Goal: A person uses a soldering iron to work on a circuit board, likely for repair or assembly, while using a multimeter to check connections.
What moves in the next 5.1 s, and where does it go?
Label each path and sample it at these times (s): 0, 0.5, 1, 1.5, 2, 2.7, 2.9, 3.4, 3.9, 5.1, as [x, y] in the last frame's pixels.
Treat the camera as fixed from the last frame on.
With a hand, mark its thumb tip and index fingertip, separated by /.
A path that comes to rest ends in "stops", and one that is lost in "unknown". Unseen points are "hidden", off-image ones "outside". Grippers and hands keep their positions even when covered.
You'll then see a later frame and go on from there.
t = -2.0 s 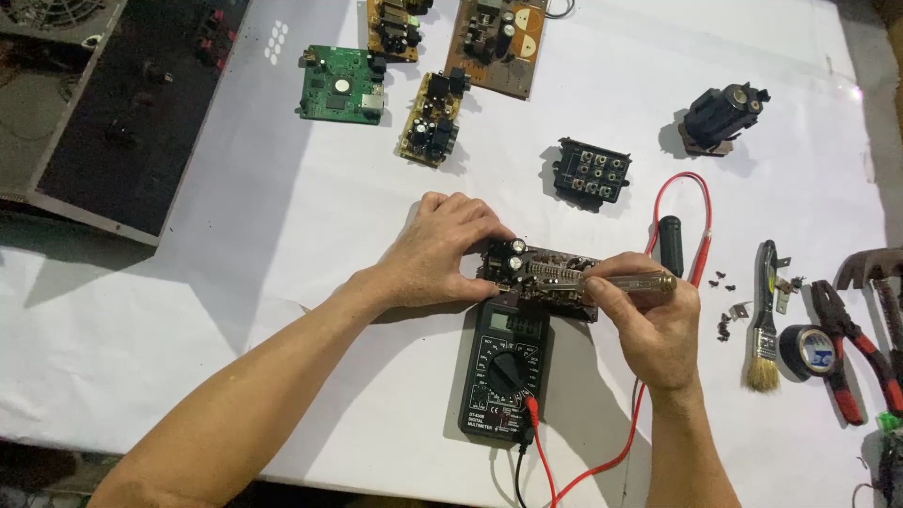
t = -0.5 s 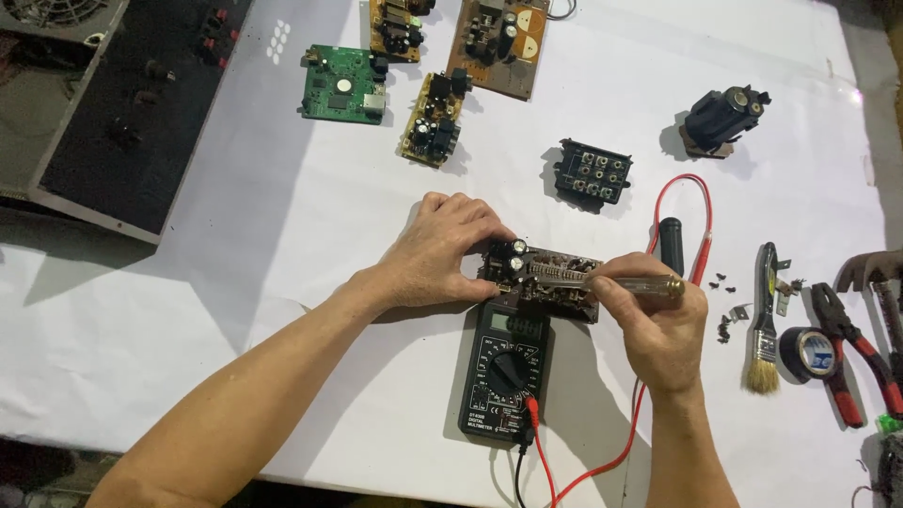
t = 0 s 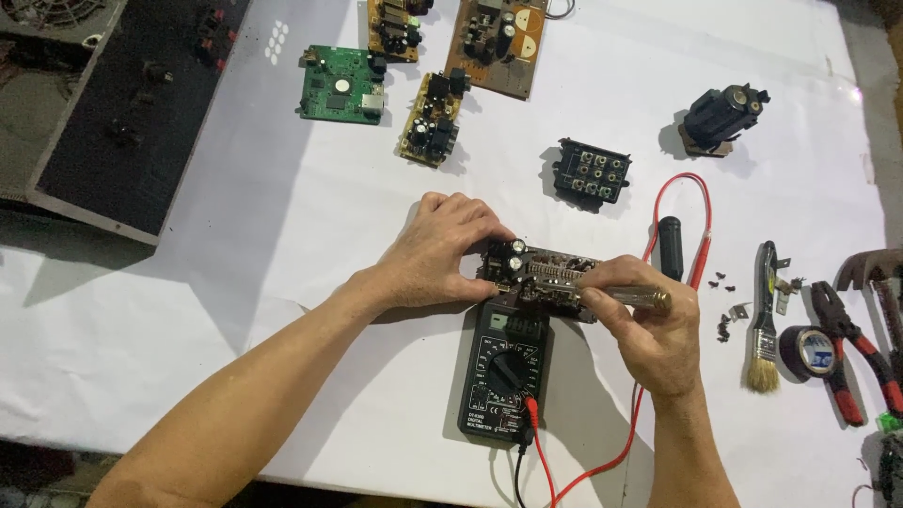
clear-handled tester screwdriver with brass cap: [607, 294] [605, 300] [601, 299] [601, 300] [614, 299] [608, 292] [610, 292] [604, 296] [604, 293] [623, 273]
right hand: [583, 290]/[580, 283] [581, 297]/[575, 295] [578, 294]/[573, 294] [578, 297]/[573, 295] [592, 294]/[586, 290] [587, 289]/[579, 282] [586, 288]/[578, 282] [584, 291]/[578, 287] [582, 292]/[578, 288] [604, 268]/[599, 268]

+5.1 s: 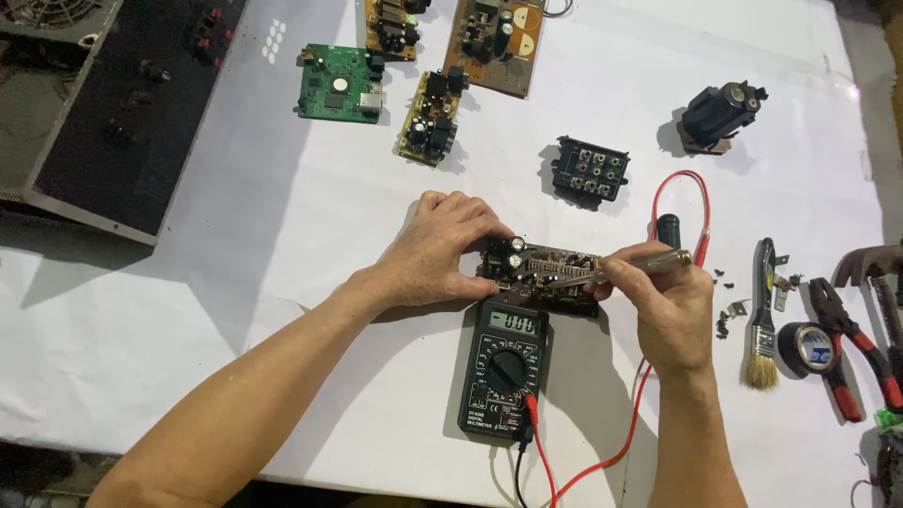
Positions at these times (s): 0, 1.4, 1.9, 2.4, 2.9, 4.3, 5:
clear-handled tester screwdriver with brass cap: [622, 271] [641, 265] [650, 264] [647, 267] [661, 266] [665, 267] [676, 268]
right hand: [602, 266]/[598, 265] [629, 258]/[620, 261] [644, 246]/[628, 256] [639, 246]/[627, 253] [653, 244]/[644, 258] [655, 246]/[646, 259] [681, 240]/[662, 254]

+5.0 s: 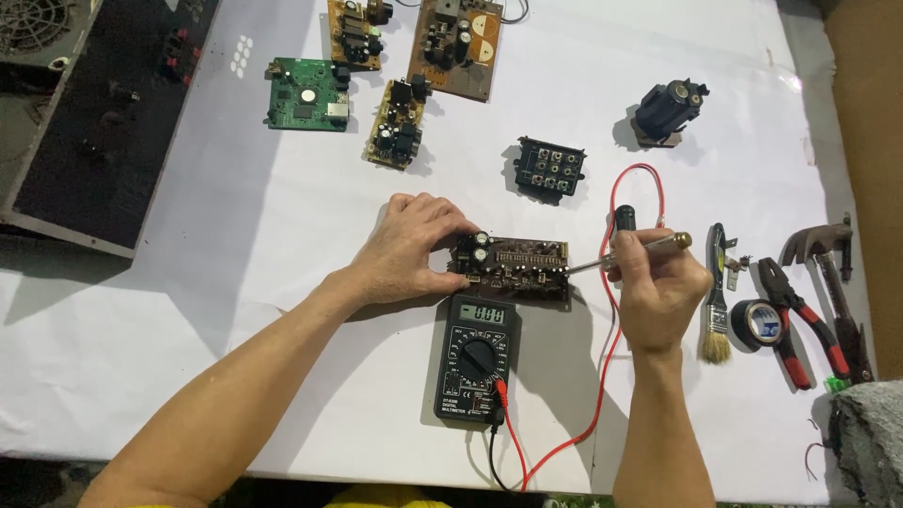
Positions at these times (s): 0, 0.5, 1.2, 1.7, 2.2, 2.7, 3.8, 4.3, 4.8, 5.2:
clear-handled tester screwdriver with brass cap: [628, 255] [605, 259] [597, 258] [596, 260] [606, 259] [597, 257] [631, 255] [625, 253] [609, 259] [588, 272]
right hand: [630, 229]/[616, 243] [592, 245]/[586, 251] [588, 247]/[581, 250] [582, 248]/[572, 254] [595, 242]/[583, 250] [583, 248]/[577, 252] [642, 224]/[622, 244] [626, 231]/[614, 245] [600, 241]/[590, 249] [560, 265]/[561, 264]

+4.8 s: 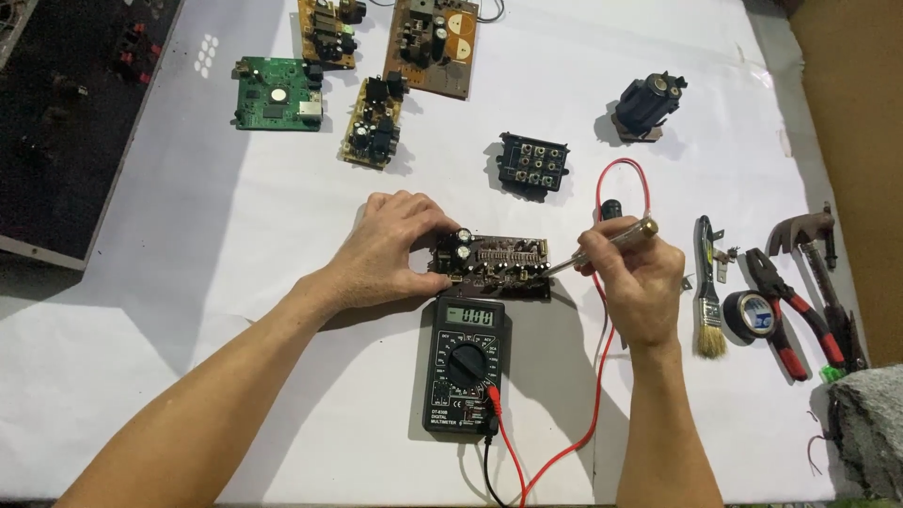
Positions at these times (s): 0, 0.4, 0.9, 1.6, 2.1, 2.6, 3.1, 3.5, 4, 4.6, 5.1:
clear-handled tester screwdriver with brass cap: [600, 251] [580, 265] [586, 253] [584, 259] [593, 246] [596, 250] [599, 247] [586, 262] [589, 261] [583, 262] [591, 254]
right hand: [590, 233]/[580, 242] [550, 260]/[551, 259] [566, 242]/[568, 246] [563, 250]/[567, 254] [576, 234]/[576, 243] [589, 232]/[580, 237] [596, 227]/[581, 241] [574, 249]/[567, 260] [579, 247]/[572, 254] [572, 246]/[569, 256] [584, 234]/[574, 240]

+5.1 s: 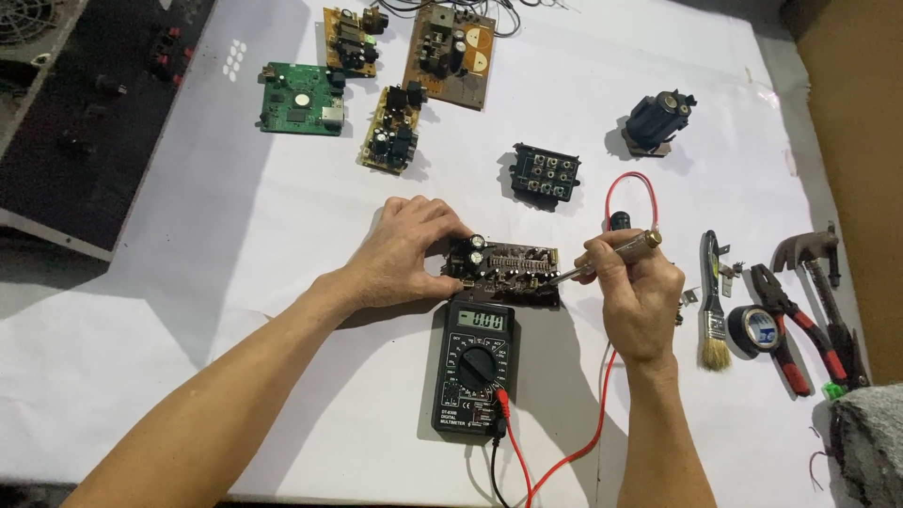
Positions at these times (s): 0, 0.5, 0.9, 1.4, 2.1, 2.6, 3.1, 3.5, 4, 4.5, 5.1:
clear-handled tester screwdriver with brass cap: [602, 262] [594, 261] [605, 254] [591, 252] [583, 253] [578, 259] [573, 259] [568, 262] [561, 273] [537, 274] [544, 279]
left hand: [463, 286]/[468, 242] [464, 286]/[467, 239] [464, 288]/[467, 239] [465, 290]/[467, 239] [467, 290]/[469, 240] [467, 290]/[469, 239] [466, 288]/[470, 238] [457, 284]/[470, 231] [454, 288]/[467, 235] [446, 286]/[466, 233] [444, 286]/[466, 232]
right hand: [596, 243]/[585, 248] [586, 241]/[578, 252] [596, 236]/[590, 244] [586, 231]/[578, 247] [579, 234]/[573, 251] [573, 236]/[567, 251] [556, 244]/[554, 259] [550, 251]/[551, 258] [555, 260]/[547, 263] [527, 272]/[526, 265] [532, 276]/[531, 270]

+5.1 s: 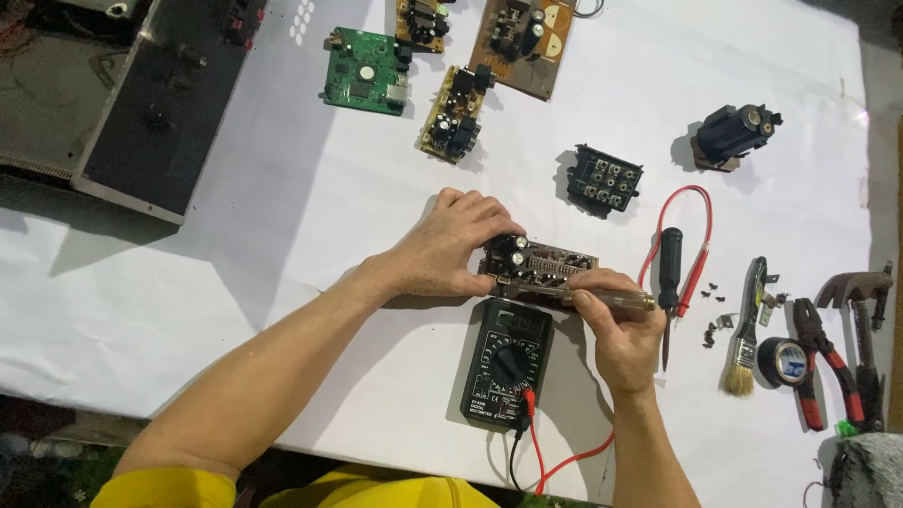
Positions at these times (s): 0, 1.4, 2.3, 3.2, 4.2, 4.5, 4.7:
right hand: [576, 291]/[576, 284] [566, 298]/[562, 291] [559, 299]/[558, 293] [569, 296]/[567, 283] stops

